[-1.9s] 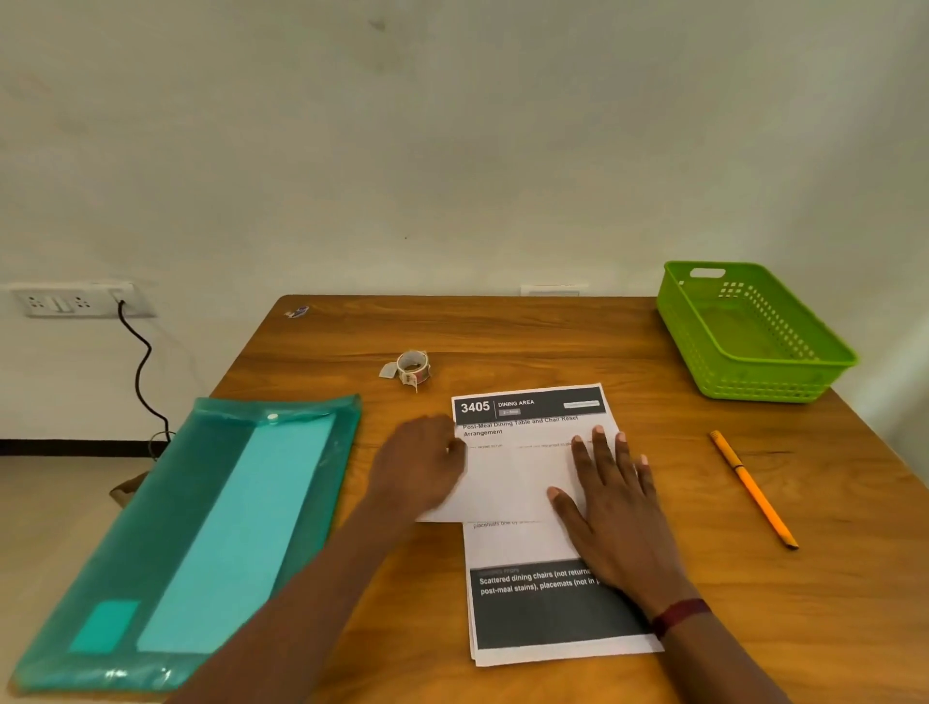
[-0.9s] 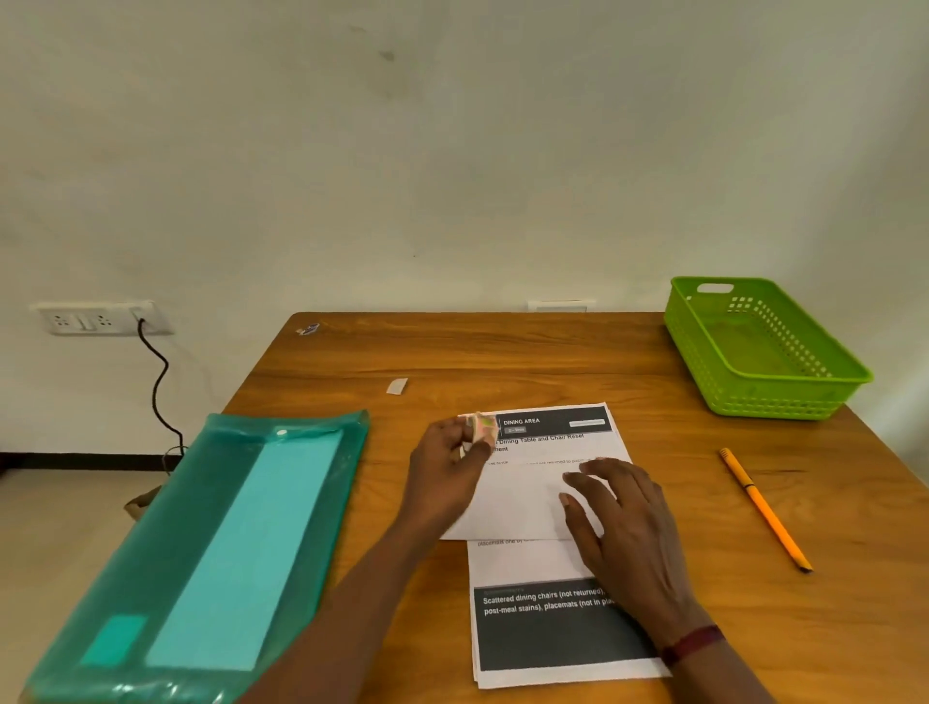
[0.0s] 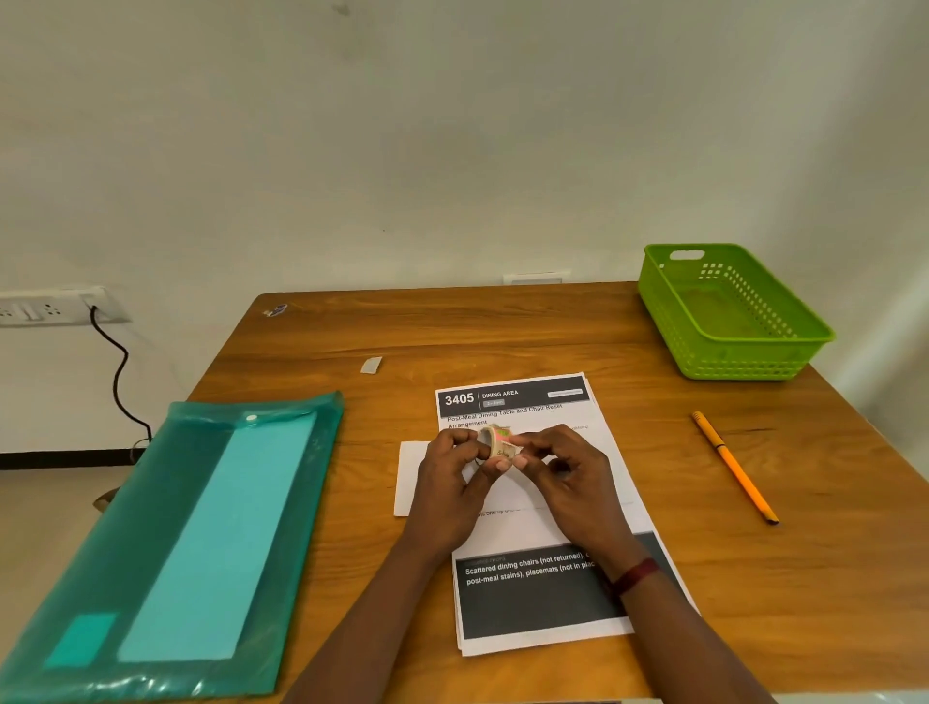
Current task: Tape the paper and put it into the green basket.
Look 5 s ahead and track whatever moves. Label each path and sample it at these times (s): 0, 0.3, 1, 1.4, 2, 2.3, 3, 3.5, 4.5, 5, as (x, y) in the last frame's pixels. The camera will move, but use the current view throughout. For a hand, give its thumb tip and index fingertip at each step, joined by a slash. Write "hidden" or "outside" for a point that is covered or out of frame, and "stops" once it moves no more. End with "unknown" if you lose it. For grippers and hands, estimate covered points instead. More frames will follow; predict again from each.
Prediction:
small roll of sticker tape: (498, 446) (504, 451) (495, 444) (439, 376) (400, 365) (392, 369) stops
small piece of sticker tape: hidden hidden (524, 450) (527, 447) (519, 464) (519, 465) (605, 444) (601, 439) stops
left hand: (504, 457)/(499, 449) (514, 466)/(503, 464) (494, 449)/(484, 456) (443, 378)/(439, 378) (401, 376)/(396, 358) (447, 405)/(434, 379) (583, 470)/(585, 445) (581, 482)/(587, 439) (582, 492)/(592, 439) (581, 485)/(588, 446)
right hand: (516, 459)/(516, 440) (522, 452)/(521, 438) (532, 449)/(531, 440) (532, 451)/(533, 435) (527, 454)/(521, 445) (524, 453)/(521, 442) (611, 428)/(607, 427) (601, 428)/(596, 429) (613, 423)/(600, 418) (624, 464)/(610, 457)

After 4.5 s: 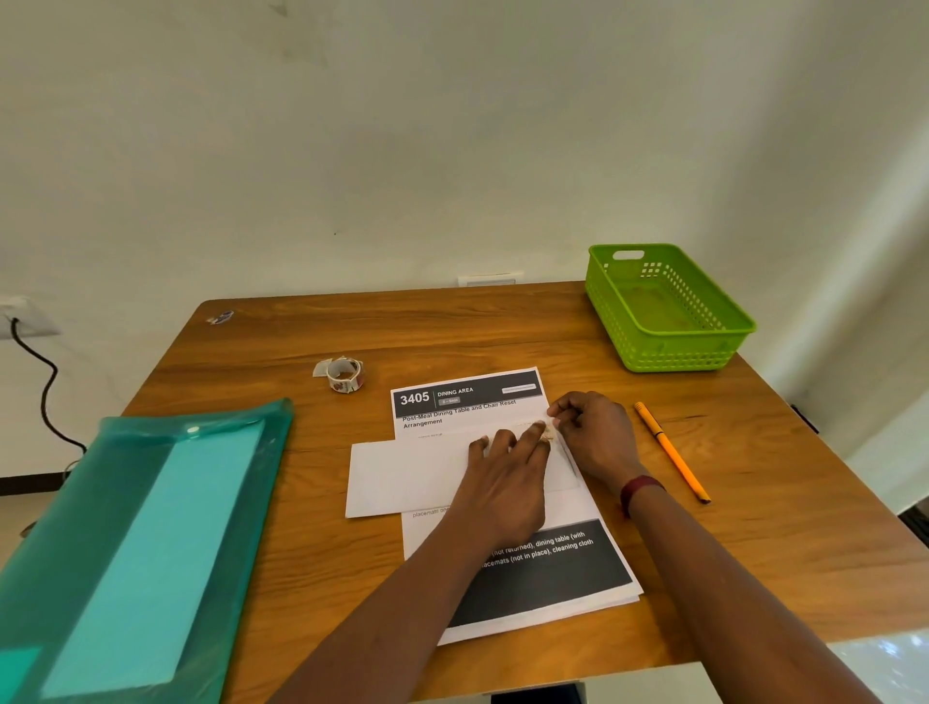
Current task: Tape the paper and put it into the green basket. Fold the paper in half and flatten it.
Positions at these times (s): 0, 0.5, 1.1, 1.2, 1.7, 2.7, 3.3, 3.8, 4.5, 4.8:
white envelope: (450, 472) (450, 473) (452, 485) (452, 485) (433, 498) (575, 378) (675, 269) (665, 296) (659, 311) (659, 311)
small piece of sticker tape: (549, 430) (548, 434) (543, 435) (543, 435) (528, 428) (558, 301) (630, 225) hidden hidden hidden
left hand: (533, 486)/(542, 434) (532, 479)/(539, 440) (456, 439)/(451, 409) (413, 437)/(401, 415) (403, 442)/(373, 458) (522, 374)/(522, 387) (663, 315)/(648, 309) (668, 319)/(648, 309) (624, 330)/(615, 298) (544, 386)/(536, 341)
right hand: (562, 418)/(550, 413) (573, 456)/(560, 451) (512, 482)/(495, 463) (481, 487)/(472, 469) (453, 502)/(461, 504) (601, 416)/(589, 421) (716, 302)/(711, 309) (708, 304)/(718, 315) (672, 320)/(672, 300) (579, 373)/(584, 334)

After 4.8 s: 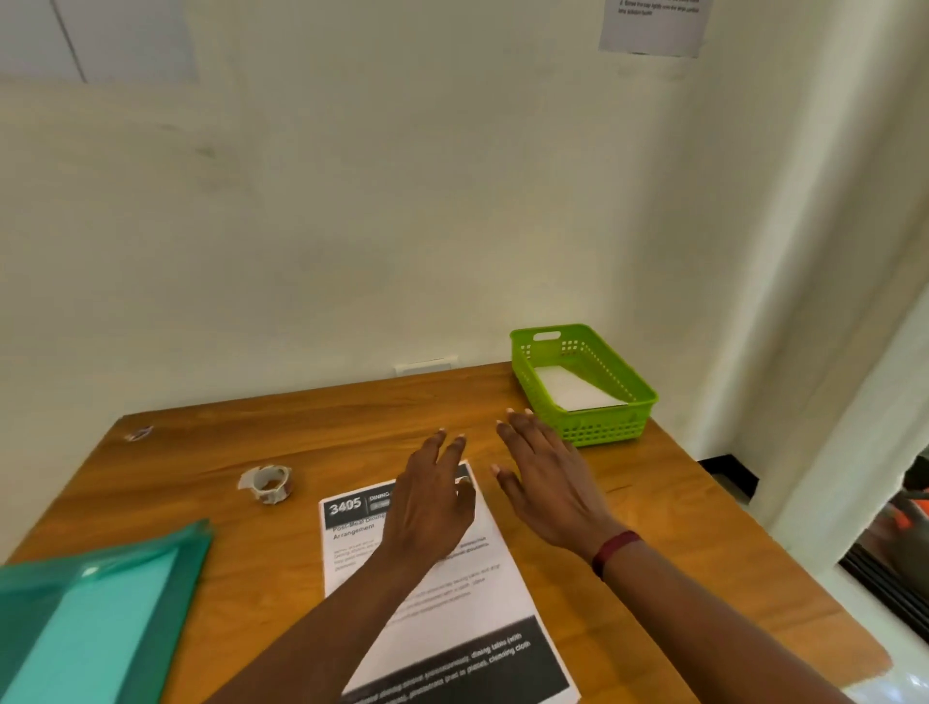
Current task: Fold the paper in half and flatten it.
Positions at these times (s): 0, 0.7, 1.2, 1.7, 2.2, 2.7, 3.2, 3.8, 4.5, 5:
printed sheet headed 3405: (431, 584) (431, 584) (423, 601) (425, 597) (425, 595) (424, 599) (423, 621) (410, 635) (424, 615) (423, 608)
left hand: (470, 476)/(459, 432) (332, 541)/(324, 496) (370, 546)/(350, 454) (370, 548)/(356, 469) (367, 545)/(352, 466) (374, 542)/(356, 497) (368, 572)/(379, 516) (382, 577)/(370, 525) (373, 571)/(360, 513) (372, 578)/(366, 510)
right hand: (497, 462)/(501, 422) (399, 564)/(420, 515) (402, 551)/(419, 495) (434, 538)/(419, 455) (432, 537)/(428, 453) (434, 536)/(426, 467) (440, 545)/(414, 504) (387, 592)/(403, 524) (431, 559)/(436, 504) (429, 562)/(428, 499)

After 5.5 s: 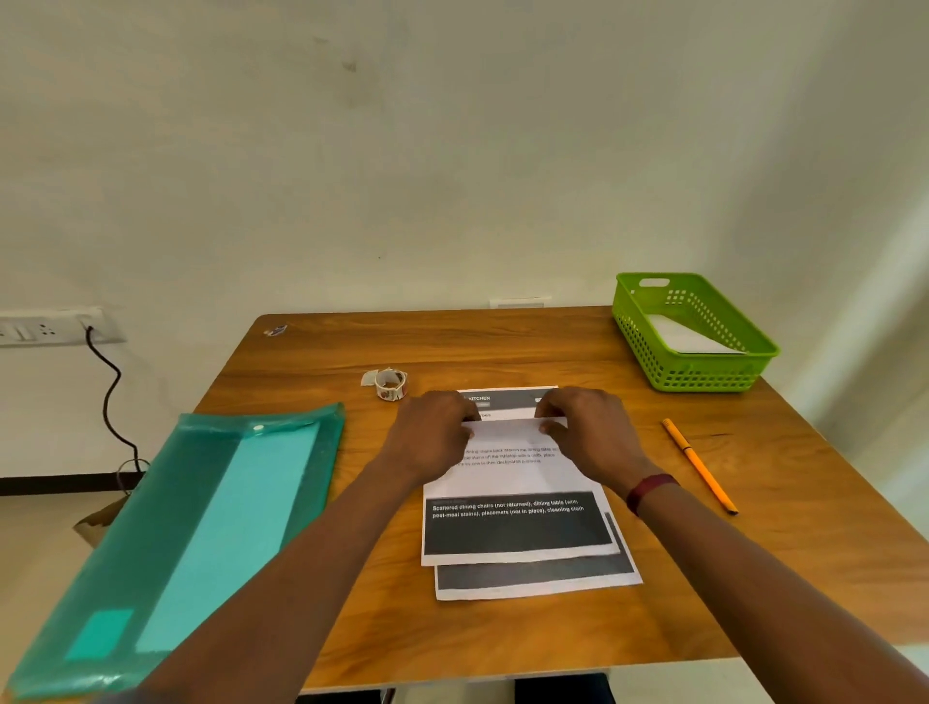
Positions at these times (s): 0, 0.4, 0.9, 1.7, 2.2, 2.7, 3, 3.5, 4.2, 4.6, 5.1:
printed sheet headed 3405: (512, 479) (510, 494) (493, 497) (503, 491) (510, 496) (509, 492) (506, 469) (506, 475) (498, 487) stops
left hand: (468, 425)/(478, 423) (466, 474)/(478, 437) (485, 494)/(487, 448) (473, 493)/(452, 442) (469, 497)/(463, 430) (470, 485)/(464, 431) (458, 453)/(458, 439) (464, 496)/(471, 469) (493, 503)/(492, 475) (496, 508)/(478, 450) (492, 504)/(459, 447)
right hand: (543, 424)/(539, 419) (549, 469)/(538, 448) (496, 500)/(499, 451) (528, 488)/(547, 442) (535, 491)/(541, 427) (533, 482)/(539, 427) (550, 449)/(552, 441) (555, 495)/(545, 471) (495, 518)/(509, 457) (490, 516)/(504, 457) (514, 506)/(538, 451)

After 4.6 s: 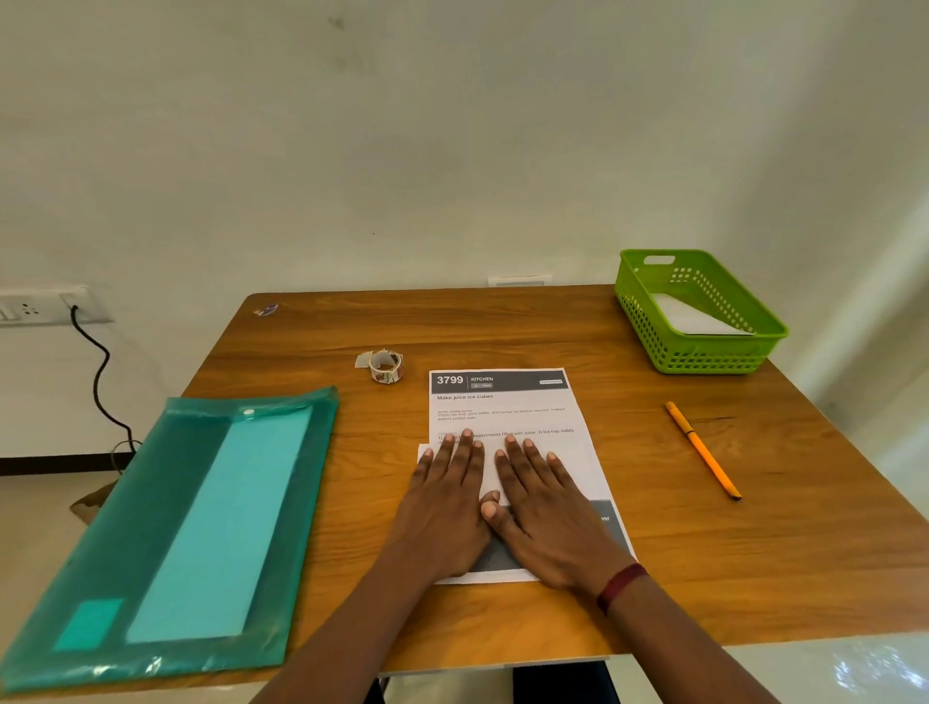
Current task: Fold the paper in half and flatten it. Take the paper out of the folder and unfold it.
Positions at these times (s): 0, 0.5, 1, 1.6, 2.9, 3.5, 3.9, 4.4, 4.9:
printed sheet headed 3405: (491, 472) (497, 474) (496, 473) (491, 473) (428, 485) stops
teal plastic folder: (193, 523) (193, 523) (193, 523) (193, 523) (209, 540) (212, 537) (208, 530) stops
white envelope with yellow flap strip: hidden hidden hidden hidden hidden (258, 408) (258, 408) (253, 516) (253, 478)
left hand: (494, 495)/(475, 435) (490, 491)/(456, 432) (489, 489)/(456, 431) (459, 475)/(432, 422) (174, 469)/(139, 454) (166, 462)/(137, 455) (160, 461)/(130, 448) stops
right hand: (487, 504)/(502, 443) (512, 494)/(537, 436) (512, 492)/(536, 435) (527, 484)/(546, 449) (245, 424)/(247, 401) (279, 372)/(275, 366) (268, 401)/(280, 398) (266, 409)/(276, 402) (260, 372)/(271, 378)

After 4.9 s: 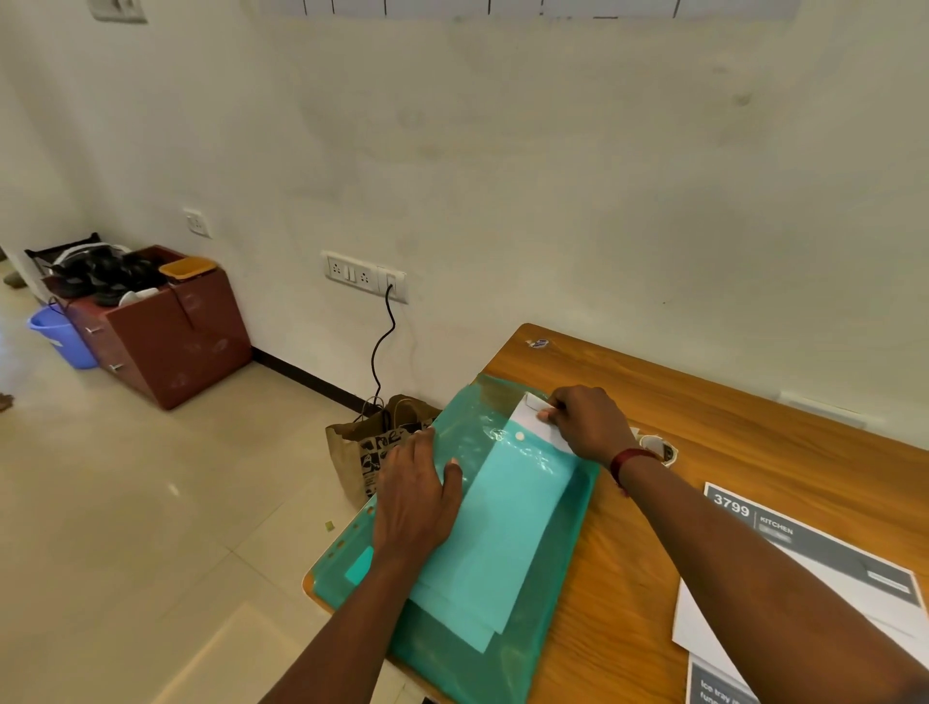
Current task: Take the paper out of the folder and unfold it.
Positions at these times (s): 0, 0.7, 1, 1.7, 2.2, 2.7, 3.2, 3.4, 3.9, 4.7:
white envelope with yellow flap strip: (507, 508) (524, 463) (532, 437) (568, 402) (626, 440) (690, 560) (711, 597) (708, 597) (719, 604) (722, 608)
left hand: (454, 459)/(431, 434) (458, 459)/(429, 426) (460, 463)/(431, 426) (466, 459)/(435, 409) (586, 490)/(552, 396) (734, 636)/(757, 507) (777, 678)/(769, 546) (780, 678)/(766, 546) (823, 696)/(768, 544) (802, 684)/(768, 547)
right hand: (542, 411)/(547, 420) (553, 369)/(531, 357) (561, 350)/(544, 335) (664, 408)/(664, 387) (755, 461)/(772, 438) (821, 605)/(833, 574) (829, 644)/(855, 607) (835, 644)/(877, 609) (899, 650)/(865, 624) (881, 655)/(879, 668)

